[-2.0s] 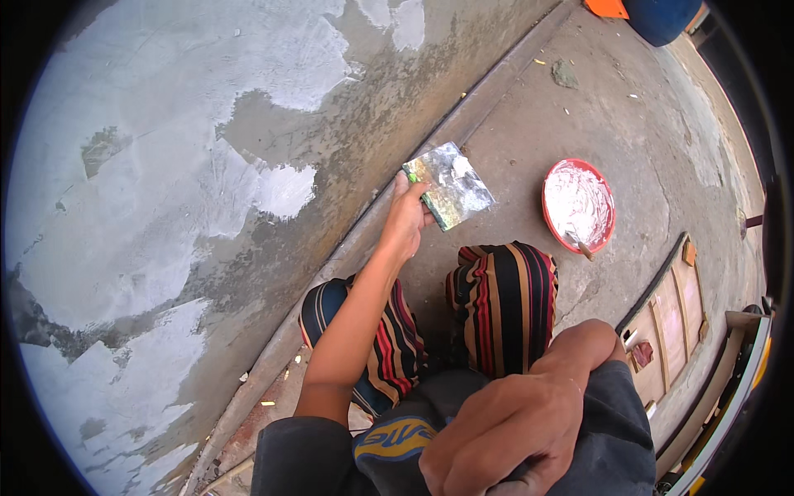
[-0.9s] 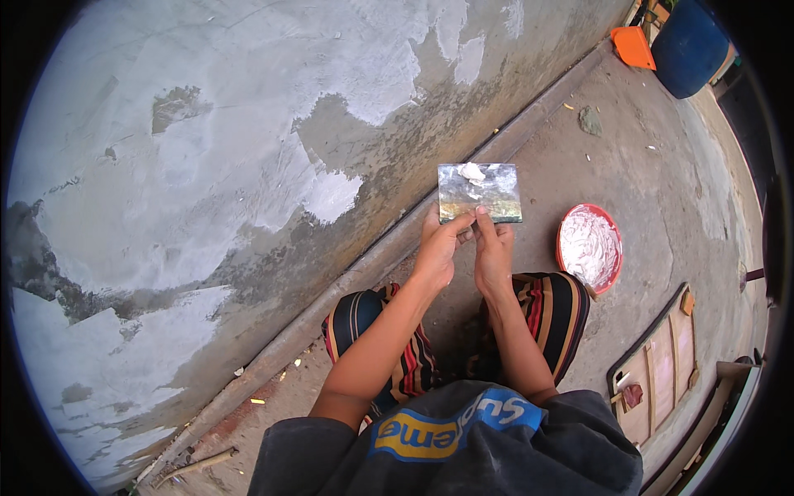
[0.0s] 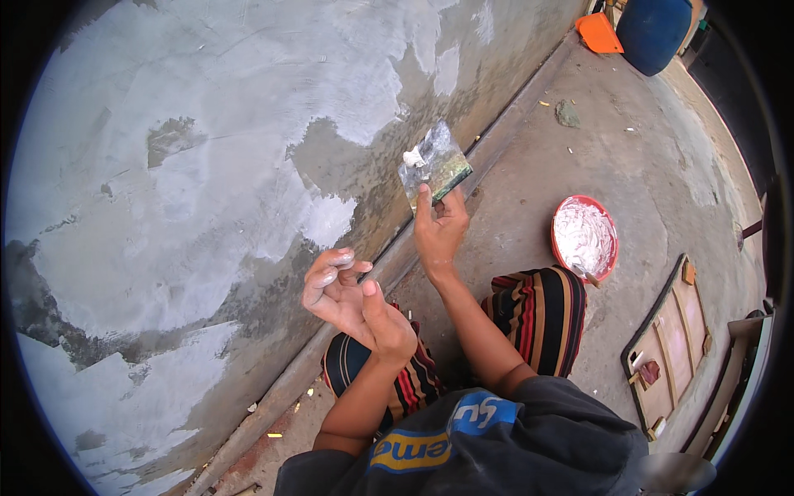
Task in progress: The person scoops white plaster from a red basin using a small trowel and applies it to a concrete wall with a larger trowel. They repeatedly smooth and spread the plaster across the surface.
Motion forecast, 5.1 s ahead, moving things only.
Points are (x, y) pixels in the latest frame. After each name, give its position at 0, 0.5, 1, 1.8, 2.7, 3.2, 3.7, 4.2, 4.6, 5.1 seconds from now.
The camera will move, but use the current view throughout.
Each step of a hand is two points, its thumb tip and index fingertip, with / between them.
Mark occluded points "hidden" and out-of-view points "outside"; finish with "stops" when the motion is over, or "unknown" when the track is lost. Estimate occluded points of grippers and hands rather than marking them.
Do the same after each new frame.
flat rectangular metal plastering trowel: (434, 166) (395, 154) (382, 175) (367, 165) (406, 174) (341, 197) (413, 157) (377, 175) (354, 214) (413, 163)
left hand: (368, 281)/(325, 265) (352, 293)/(312, 272) (359, 299)/(321, 279) (388, 305)/(347, 286) (396, 301)/(356, 281) (393, 313)/(347, 295) (405, 318)/(359, 300) (418, 314)/(372, 300) (449, 303)/(414, 289) (465, 320)/(435, 307)
right hand: (423, 189)/(423, 183) (380, 178)/(392, 165) (389, 209)/(389, 178) (361, 200)/(371, 165) (398, 209)/(402, 184) (352, 238)/(346, 200) (408, 184)/(408, 171) (383, 216)/(381, 181) (378, 239)/(354, 217) (411, 191)/(414, 169)

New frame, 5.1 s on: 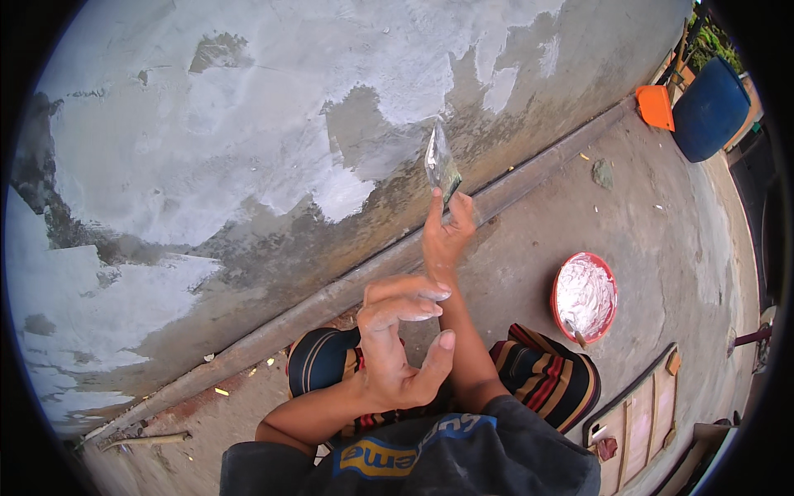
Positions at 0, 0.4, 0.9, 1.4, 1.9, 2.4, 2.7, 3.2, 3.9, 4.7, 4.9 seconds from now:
flat rectangular metal plastering trowel: (442, 167) (361, 191) (444, 166) (364, 217) (502, 192) (501, 132) (491, 117) (449, 91) (472, 108) (453, 51) (413, 87)
left hand: (446, 331)/(420, 305) (411, 335)/(376, 307) (412, 349)/(380, 325) (419, 342)/(383, 314) (416, 313)/(390, 284) (411, 264)/(392, 233) (409, 271)/(388, 238) (417, 272)/(395, 235) (427, 281)/(409, 245) (418, 282)/(398, 247) (415, 276)/(396, 243)
right hand: (432, 194)/(441, 173) (358, 234)/(357, 199) (444, 208)/(445, 176) (385, 242)/(368, 217) (507, 207)/(508, 194) (491, 154)/(496, 144) (484, 129)/(493, 122) (428, 132)/(451, 99) (458, 131)/(476, 106) (430, 98)/(449, 60) (411, 135)/(422, 91)

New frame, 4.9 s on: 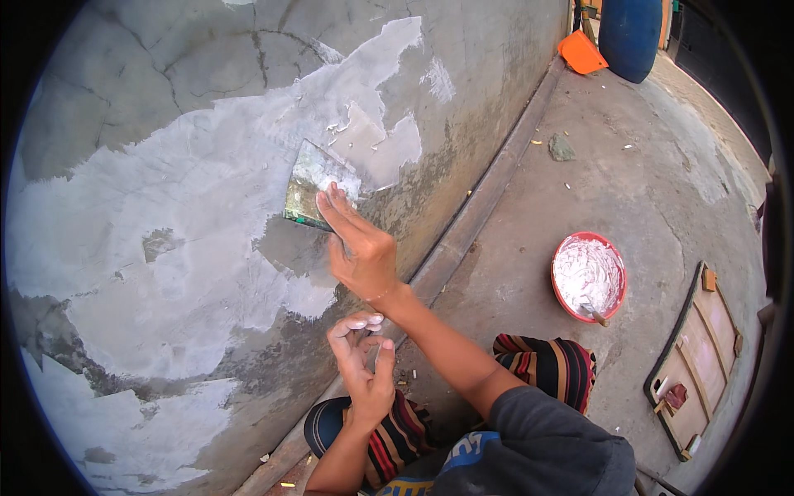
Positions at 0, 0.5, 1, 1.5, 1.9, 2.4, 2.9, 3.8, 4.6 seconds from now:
flat rectangular metal plastering trowel: (320, 186) (394, 128) (342, 183) (339, 180) (358, 173) (350, 184) (366, 152) (369, 126) (452, 112)
left hand: (389, 343)/(360, 322) (392, 350)/(363, 331) (402, 344)/(373, 324) (404, 339)/(377, 319) (409, 336)/(383, 315) (407, 342)/(381, 319) (403, 342)/(378, 319) (408, 328)/(385, 306) (411, 318)/(394, 299)
right hand: (338, 226)/(327, 188) (401, 153)/(401, 131) (382, 192)/(377, 167) (372, 204)/(366, 180) (383, 198)/(377, 174) (376, 209)/(376, 187) (374, 186)/(373, 158) (383, 168)/(376, 130) (456, 120)/(465, 121)

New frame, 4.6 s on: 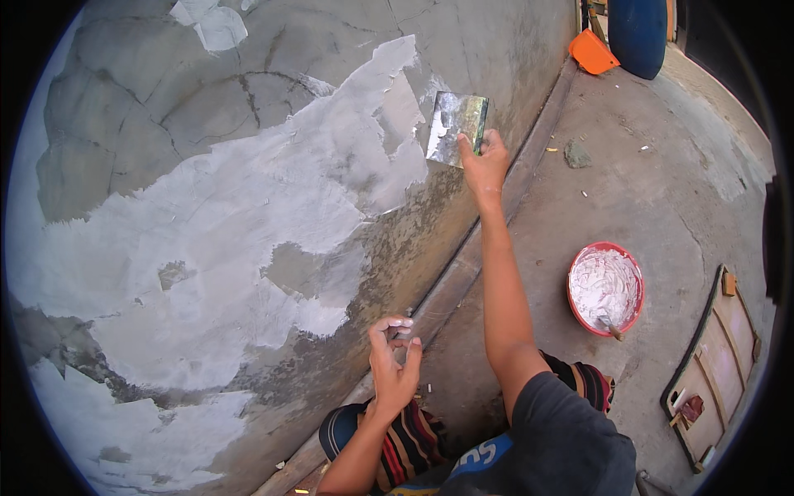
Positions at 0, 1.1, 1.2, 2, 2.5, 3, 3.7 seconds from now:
flat rectangular metal plastering trowel: (457, 129) (469, 62) (492, 86) (479, 100) (470, 112) (444, 39) (450, 73)
left hand: (418, 337)/(401, 319) (493, 312)/(486, 291) (493, 311)/(487, 291) (510, 322)/(504, 299) (491, 321)/(483, 298) (500, 323)/(494, 299) (479, 336)/(470, 310)
right hand: (461, 137)/(471, 136) (458, 87)/(463, 75) (483, 95)/(489, 86) (468, 116)/(472, 111) (472, 104)/(473, 113) (453, 34)/(456, 41) (447, 73)/(459, 82)

